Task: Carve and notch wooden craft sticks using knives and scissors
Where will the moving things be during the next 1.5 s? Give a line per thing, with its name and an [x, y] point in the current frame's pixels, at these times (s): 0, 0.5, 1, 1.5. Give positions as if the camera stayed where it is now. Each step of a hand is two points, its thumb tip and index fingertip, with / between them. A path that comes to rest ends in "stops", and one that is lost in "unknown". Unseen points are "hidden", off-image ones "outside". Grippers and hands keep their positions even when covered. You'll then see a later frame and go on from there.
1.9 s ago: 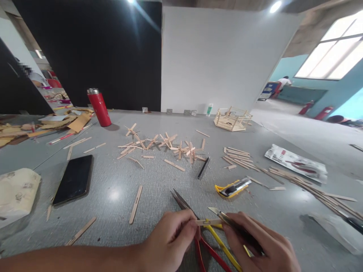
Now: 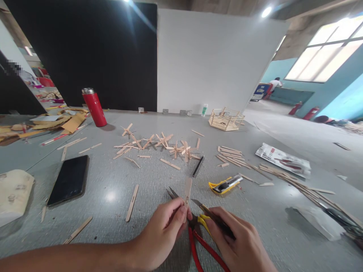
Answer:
wooden craft stick: [188, 196] [199, 203] stops
slim dark craft knife: [215, 219] [215, 226] [213, 228] [216, 228]
left hand: [190, 205]/[187, 223] [197, 214]/[191, 235] [198, 218]/[192, 239] [199, 217]/[189, 235]
right hand: [207, 218]/[205, 224] [214, 225]/[200, 209] [215, 230]/[202, 214] [209, 224]/[198, 222]

